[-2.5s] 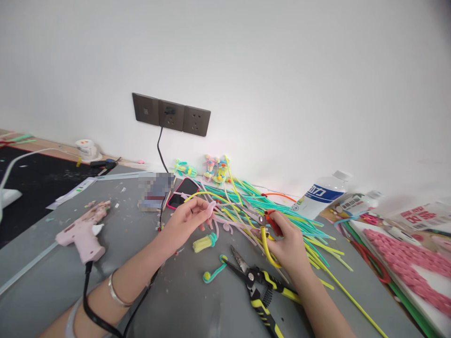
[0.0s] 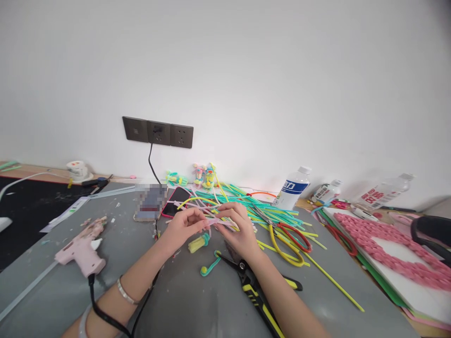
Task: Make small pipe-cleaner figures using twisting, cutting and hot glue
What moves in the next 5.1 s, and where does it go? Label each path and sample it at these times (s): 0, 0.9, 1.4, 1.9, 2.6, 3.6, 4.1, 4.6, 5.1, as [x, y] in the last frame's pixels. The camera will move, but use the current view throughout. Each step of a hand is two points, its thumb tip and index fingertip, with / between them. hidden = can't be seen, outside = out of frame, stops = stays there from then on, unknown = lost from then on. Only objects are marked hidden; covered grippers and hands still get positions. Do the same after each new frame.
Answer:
short pink pipe-cleaner piece: [211, 222] [211, 219] [211, 223] [212, 223] [212, 224] [212, 223] [193, 230] hidden hidden
black and yellow wire cutters: [248, 277] [248, 277] [248, 277] [248, 277] [248, 277] [248, 277] [248, 277] [250, 275] [260, 271]
teal pipe cleaner with yellow coiled ends: [211, 266] [211, 266] [211, 266] [211, 266] [211, 266] [211, 266] [211, 266] [211, 266] [224, 261]
left hand: [212, 220]/[205, 224] [209, 218]/[204, 223] [211, 223]/[206, 225] [211, 223]/[206, 225] [212, 225]/[205, 225] [211, 223]/[205, 225] [193, 227]/[191, 231] [207, 231]/[208, 236] [217, 235]/[219, 242]
right hand: [216, 221]/[216, 220] [220, 223]/[222, 211] [219, 222]/[217, 222] [220, 221]/[218, 223] [221, 224]/[219, 223] [220, 225]/[215, 215] [250, 238]/[245, 222] [255, 301]/[261, 308] [264, 302]/[261, 300]

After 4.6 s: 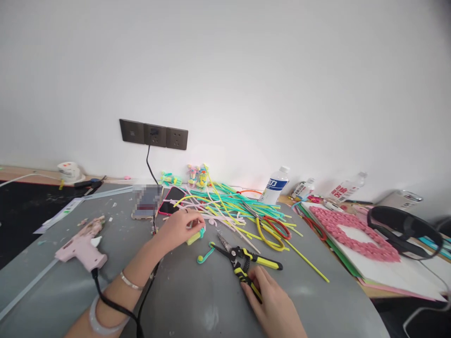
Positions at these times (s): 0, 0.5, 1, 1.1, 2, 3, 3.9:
black and yellow wire cutters: [240, 260] [249, 255] [240, 247] [240, 248] [238, 248] [233, 244] [250, 249]
teal pipe cleaner with yellow coiled ends: [206, 255] [218, 248] [213, 252] [209, 250] [211, 250] [205, 237] [208, 238]
left hand: [203, 224]/[204, 228] [212, 226]/[213, 232] [211, 232]/[206, 245] [211, 231]/[206, 244] [211, 239]/[208, 242] [210, 231]/[200, 232] [213, 229]/[204, 234]
right hand: [245, 280]/[250, 286] [252, 279]/[250, 279] [246, 269]/[245, 267] [246, 271]/[245, 267] [245, 270]/[243, 266] [238, 266]/[237, 267] [255, 267]/[258, 269]

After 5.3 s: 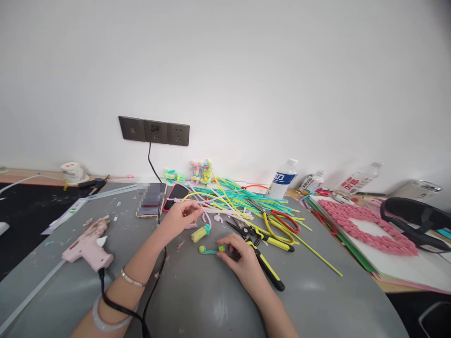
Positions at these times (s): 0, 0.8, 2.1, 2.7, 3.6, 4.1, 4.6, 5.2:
short pink pipe-cleaner piece: hidden hidden [193, 224] [193, 224] [193, 224] [193, 224] [197, 219] [201, 213]
long pink pipe cleaner: hidden hidden hidden [233, 194] [225, 203] [224, 201] [228, 198] [227, 197]
left hand: [204, 211]/[202, 217] [195, 217]/[192, 223] [184, 191]/[186, 201] [200, 211]/[201, 212] [203, 221]/[202, 220] [200, 209]/[198, 214] [195, 221]/[193, 221] [202, 212]/[201, 212]
right hand: [218, 250]/[216, 247] [229, 241]/[225, 241] [223, 201]/[221, 203] [221, 199]/[223, 204] [210, 212]/[212, 214] [218, 200]/[205, 210] [222, 198]/[213, 205] [218, 199]/[218, 203]

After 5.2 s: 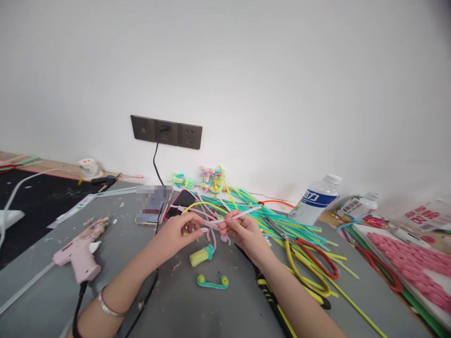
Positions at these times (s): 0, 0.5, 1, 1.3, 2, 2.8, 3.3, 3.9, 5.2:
short pink pipe-cleaner piece: [203, 230] [206, 231] [209, 231] [209, 235] [212, 237] [216, 236] [220, 256] [220, 262] [211, 233]
long pink pipe cleaner: [237, 216] [239, 224] [241, 228] [244, 240] [248, 243] [245, 231] [242, 236] [232, 232] [242, 235]
left hand: [204, 230]/[204, 229] [211, 232]/[210, 236] [216, 235]/[210, 235] [218, 239]/[210, 238] [221, 239]/[213, 240] [217, 234]/[214, 238] [223, 251]/[219, 259] [223, 266]/[221, 267] [220, 239]/[211, 245]
right hand: [226, 217]/[226, 221] [221, 226]/[226, 228] [219, 229]/[223, 231] [215, 236]/[220, 240] [217, 236]/[221, 241] [221, 240]/[223, 241] [227, 261]/[228, 259] [226, 259]/[226, 261] [219, 242]/[219, 244]

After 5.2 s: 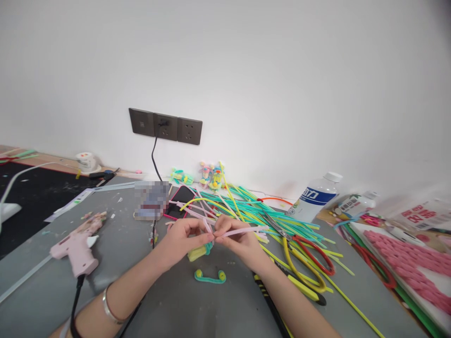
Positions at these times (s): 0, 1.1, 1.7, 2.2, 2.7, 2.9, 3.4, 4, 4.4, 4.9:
short pink pipe-cleaner piece: [209, 228] [213, 280] [214, 230] [216, 236] [213, 239] [211, 234] [214, 234] [210, 228] hidden hidden
long pink pipe cleaner: [240, 231] [218, 250] [237, 230] [234, 228] [235, 227] [236, 226] [238, 228] [236, 231] [237, 234] [231, 230]
left hand: [217, 235]/[209, 241] [215, 292]/[207, 293] [215, 236]/[211, 238] [220, 244]/[209, 253] [218, 244]/[208, 250] [216, 239]/[212, 237] [212, 237]/[212, 240] [215, 229]/[210, 227] [218, 236]/[213, 240] [217, 237]/[209, 242]
right hand: [217, 238]/[217, 240] [214, 278]/[211, 264] [219, 235]/[223, 234] [217, 241]/[218, 235] [218, 238]/[220, 237] [218, 232]/[220, 234] [219, 231]/[220, 235] [218, 230]/[219, 233] [215, 236]/[218, 239] [215, 236]/[217, 239]

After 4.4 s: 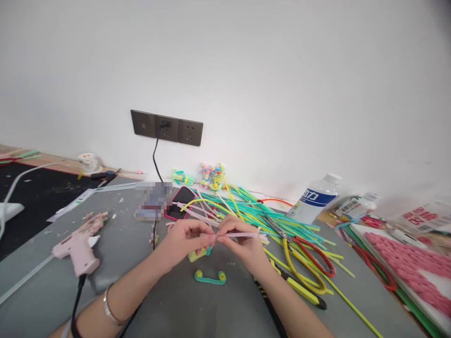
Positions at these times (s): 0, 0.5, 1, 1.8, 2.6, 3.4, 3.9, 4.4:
long pink pipe cleaner: [237, 235] [232, 230] [227, 231] [227, 263] [227, 261] [226, 260] [225, 263] [233, 239]
left hand: [218, 237]/[213, 240] [217, 238]/[209, 243] [215, 245]/[202, 246] [218, 232]/[210, 248] [218, 232]/[207, 245] [217, 231]/[205, 245] [219, 236]/[209, 241] [218, 244]/[206, 252]
right hand: [216, 237]/[218, 239] [216, 236]/[217, 240] [210, 238]/[212, 243] [221, 243]/[214, 246] [222, 243]/[213, 248] [218, 249]/[210, 249] [219, 248]/[211, 247] [218, 250]/[218, 251]

